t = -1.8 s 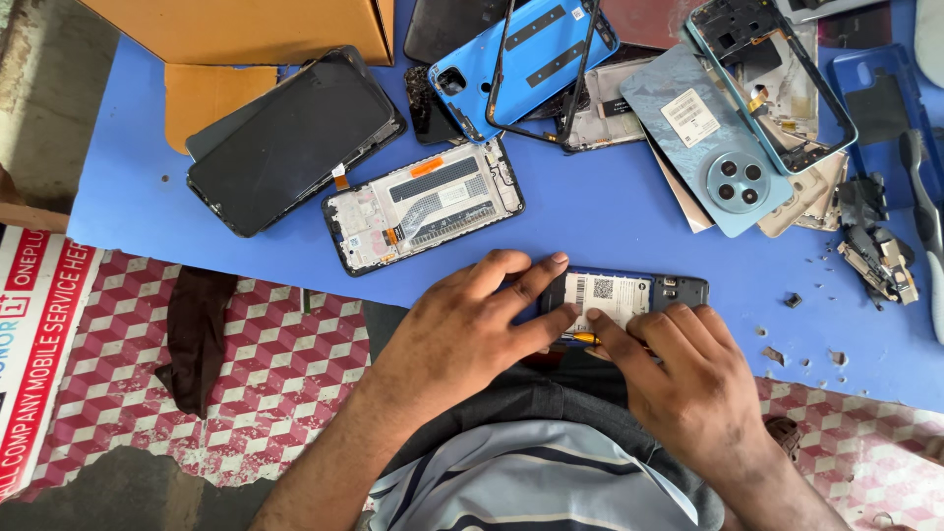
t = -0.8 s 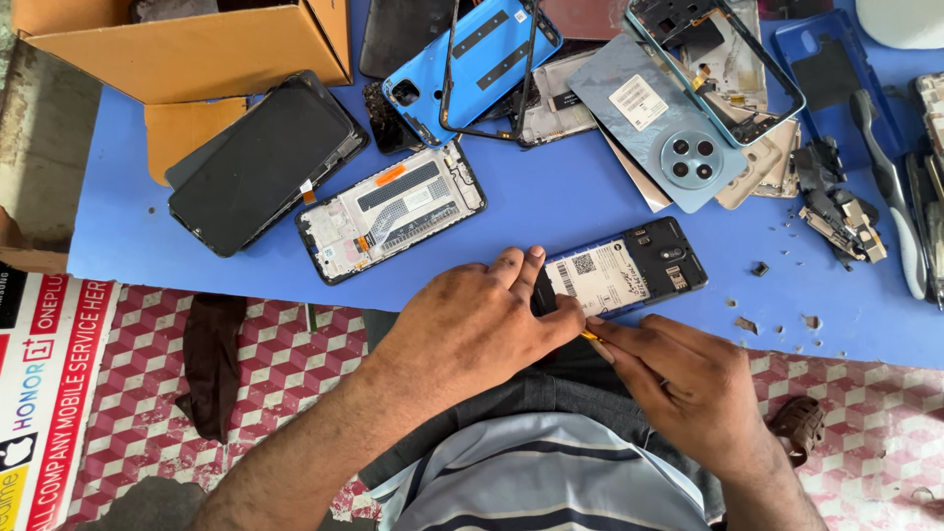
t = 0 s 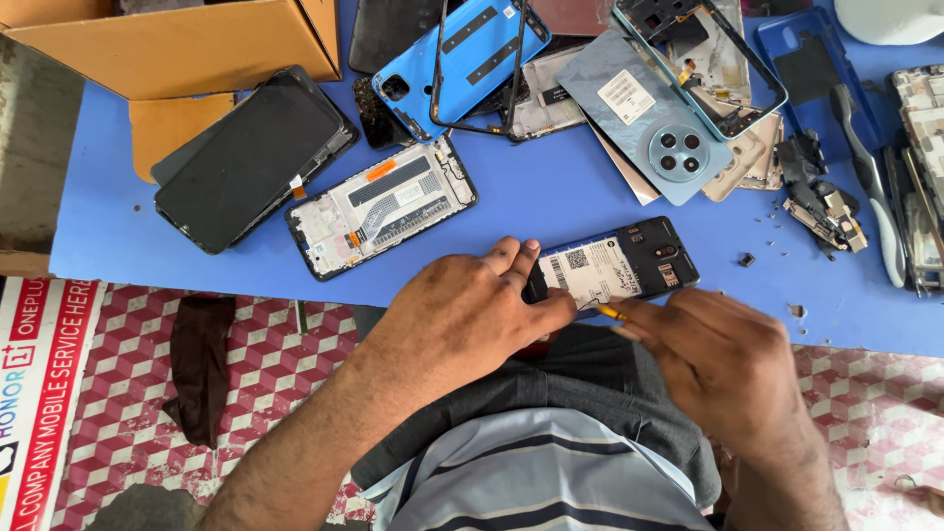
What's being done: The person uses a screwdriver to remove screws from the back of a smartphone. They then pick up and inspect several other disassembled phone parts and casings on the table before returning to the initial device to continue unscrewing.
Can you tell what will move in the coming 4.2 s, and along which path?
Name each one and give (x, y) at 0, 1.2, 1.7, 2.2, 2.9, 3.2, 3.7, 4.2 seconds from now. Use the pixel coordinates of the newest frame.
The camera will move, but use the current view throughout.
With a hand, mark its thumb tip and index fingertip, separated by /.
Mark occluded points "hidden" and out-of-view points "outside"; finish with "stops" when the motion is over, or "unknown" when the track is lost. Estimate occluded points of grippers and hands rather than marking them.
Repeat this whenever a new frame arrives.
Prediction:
dark smartphone with exposed white battery: (609, 267) (610, 268) (606, 269) (592, 261) (593, 243) (594, 257) (573, 250) (573, 250)
gold precision screwdriver: (617, 314) (600, 341) (682, 330) (688, 353) (635, 264) (633, 251) (611, 251) (620, 198)
left hand: (536, 312)/(542, 293) (543, 314)/(537, 293) (533, 312)/(536, 296) (522, 314)/(529, 295) (540, 308)/(540, 283) (541, 332)/(528, 240) (531, 300)/(519, 229) (541, 277)/(517, 229)
right hand: (638, 333)/(625, 307) (613, 347)/(619, 327) (673, 322)/(680, 305) (673, 350)/(681, 327) (620, 269)/(620, 249) (614, 250)/(615, 242) (588, 248)/(591, 246) (593, 198)/(598, 191)

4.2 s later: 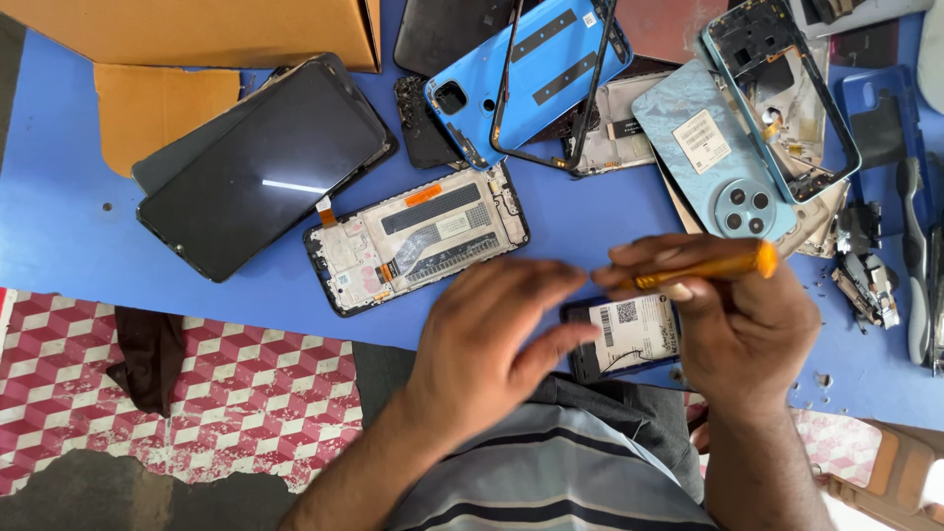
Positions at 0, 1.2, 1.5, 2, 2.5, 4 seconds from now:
dark smartphone with exposed white battery: (643, 329) (617, 338) (622, 332) (659, 303) (648, 309) (652, 297)
gold precision screwdriver: (699, 271) (643, 288) (621, 305) (595, 311) (620, 311) (593, 330)
left hand: (595, 345)/(577, 290) (589, 394)/(585, 352) (589, 389)/(585, 351) (580, 383)/(585, 356) stops
right hand: (666, 264)/(672, 255) (621, 290)/(680, 248) (602, 297)/(637, 265) (586, 302)/(610, 285) (612, 304)/(644, 281) (590, 318)/(606, 316)

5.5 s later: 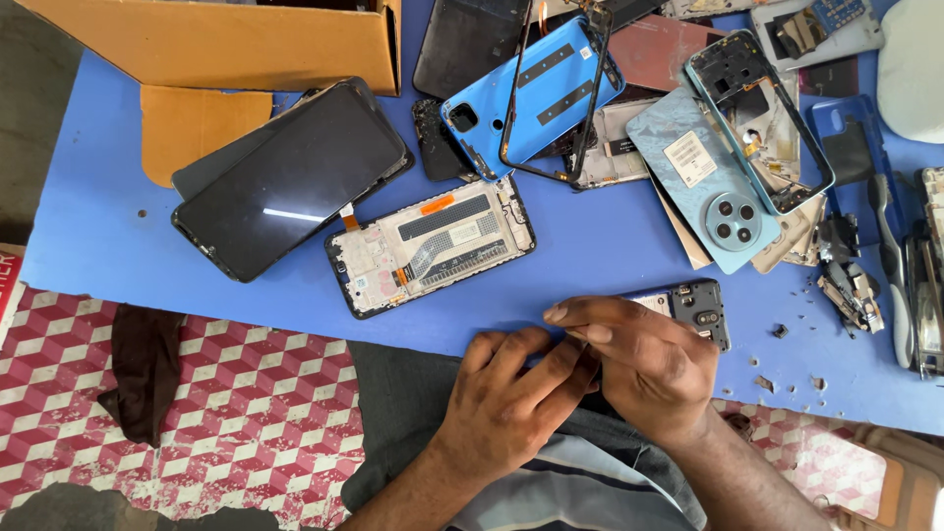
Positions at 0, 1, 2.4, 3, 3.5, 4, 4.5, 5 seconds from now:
dark smartphone with exposed white battery: (655, 308) (658, 304) (619, 345) (647, 338) (633, 334) (620, 334) (650, 321) (653, 316)
gold precision screwdriver: (581, 332) (590, 329) (587, 315) (700, 275) (661, 288) (632, 294) (600, 302) (600, 307)
left hand: (586, 386)/(585, 361) (588, 385)/(586, 359) (591, 394)/(591, 356) (591, 392)/(592, 355) (589, 391)/(579, 344) (586, 391)/(576, 341) (588, 391)/(575, 344) (595, 396)/(575, 350)
right hand: (590, 321)/(604, 319) (590, 322)/(609, 316) (596, 314)/(601, 300) (670, 283)/(734, 244) (647, 297)/(721, 251) (615, 302)/(676, 254) (588, 308)/(630, 278) (589, 303)/(622, 275)

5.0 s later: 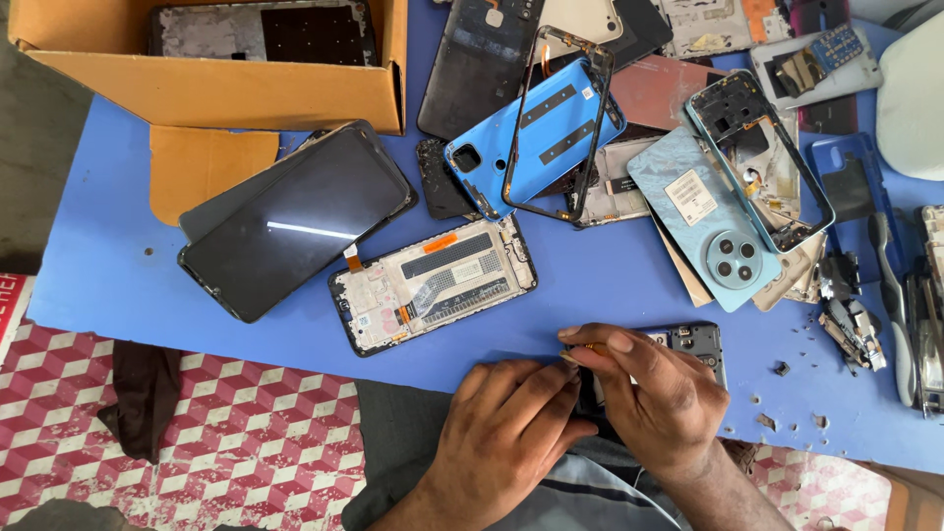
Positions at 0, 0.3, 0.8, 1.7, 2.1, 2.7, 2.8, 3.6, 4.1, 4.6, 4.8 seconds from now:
dark smartphone with exposed white battery: (649, 354) (649, 355) (608, 379) (632, 365) (659, 350) (620, 369) (613, 367) (633, 370) (655, 370) (654, 371) (647, 373)
gold precision screwdriver: (596, 348) (598, 346) (592, 346) (586, 350) (584, 355) (598, 347) (596, 344) (670, 328) (778, 408) (748, 388) (714, 356)
left hand: (590, 433)/(571, 387) (590, 428)/(570, 384) (588, 428)/(569, 383) (588, 428)/(571, 391) (589, 427)/(569, 395) (586, 427)/(566, 391) (586, 426)/(566, 392) (581, 424)/(566, 392) (588, 432)/(581, 329) (595, 430)/(591, 328) (586, 435)/(596, 334)
right hand: (585, 341)/(617, 321) (592, 336)/(617, 319) (591, 339)/(605, 330) (573, 356)/(610, 329) (589, 342)/(605, 329) (594, 346)/(614, 330) (593, 344)/(611, 327) (655, 333)/(704, 336) (781, 410)/(852, 391) (742, 381)/(805, 358) (716, 350)/(779, 325)

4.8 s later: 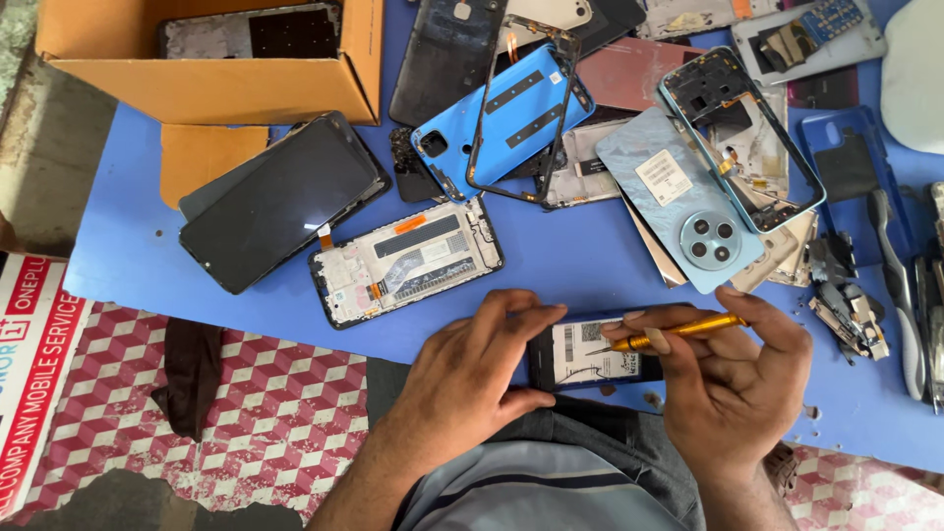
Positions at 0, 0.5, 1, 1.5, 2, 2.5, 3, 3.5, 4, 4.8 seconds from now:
dark smartphone with exposed white battery: (605, 348) (563, 334) (589, 309) (589, 310) (591, 301) (593, 298) (564, 292) (572, 313) (586, 314) (606, 316)
gold precision screwdriver: (671, 332) (663, 348) (667, 356) (638, 324) (615, 333) (562, 359) (682, 330) (755, 318) (733, 320) (736, 360)
left hand: (551, 410)/(554, 309) (515, 360)/(515, 274) (520, 345)/(521, 310) (521, 348)/(521, 323) (527, 347)/(526, 309) (531, 350)/(526, 305) (535, 372)/(506, 260) (514, 378)/(500, 286) (523, 370)/(518, 271) (617, 380)/(618, 273)
right hand: (675, 327)/(734, 300) (667, 341)/(709, 302) (686, 349)/(742, 321) (654, 315)/(726, 295) (622, 327)/(688, 283) (580, 343)/(618, 307) (702, 324)/(754, 314) (768, 304)/(827, 286) (747, 316)/(799, 288) (727, 354)/(802, 328)

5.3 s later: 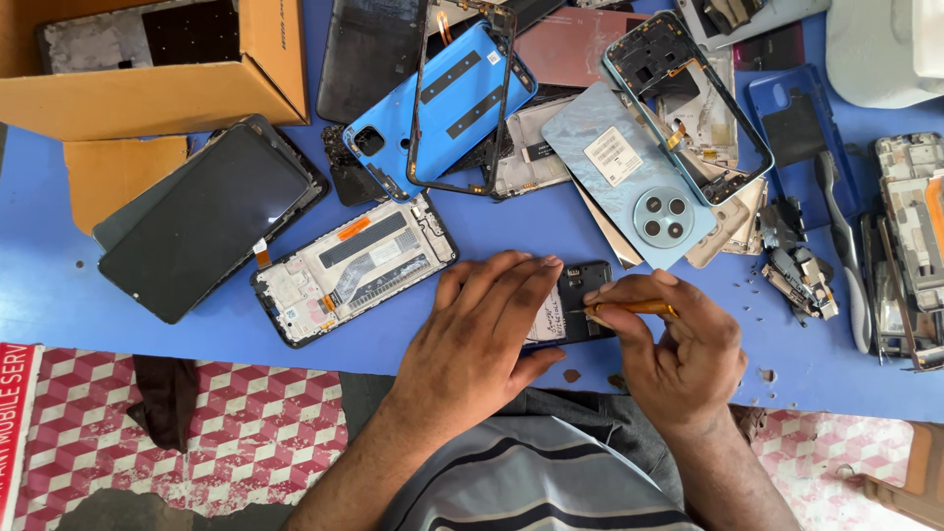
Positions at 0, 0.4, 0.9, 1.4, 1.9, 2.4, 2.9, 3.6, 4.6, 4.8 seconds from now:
gold precision screwdriver: (633, 307) (601, 311) (581, 321) (566, 322) (658, 307) (628, 310) (625, 308) (587, 322) (569, 332) (637, 345)
left hand: (555, 363)/(551, 263) (553, 358)/(549, 261) (550, 357)/(549, 261) (547, 356)/(552, 264) (547, 357)/(547, 259) (550, 360)/(553, 264) (549, 357)/(551, 263) (548, 356)/(552, 262) (555, 349)/(551, 249) (560, 344)/(557, 255)
right hand: (611, 304)/(668, 272) (575, 315)/(616, 277) (577, 311)/(603, 296) (574, 322)/(586, 314) (636, 306)/(705, 275) (612, 309)/(667, 277) (610, 304)/(665, 276) (570, 324)/(608, 302) (567, 327)/(589, 321) (626, 342)/(662, 350)

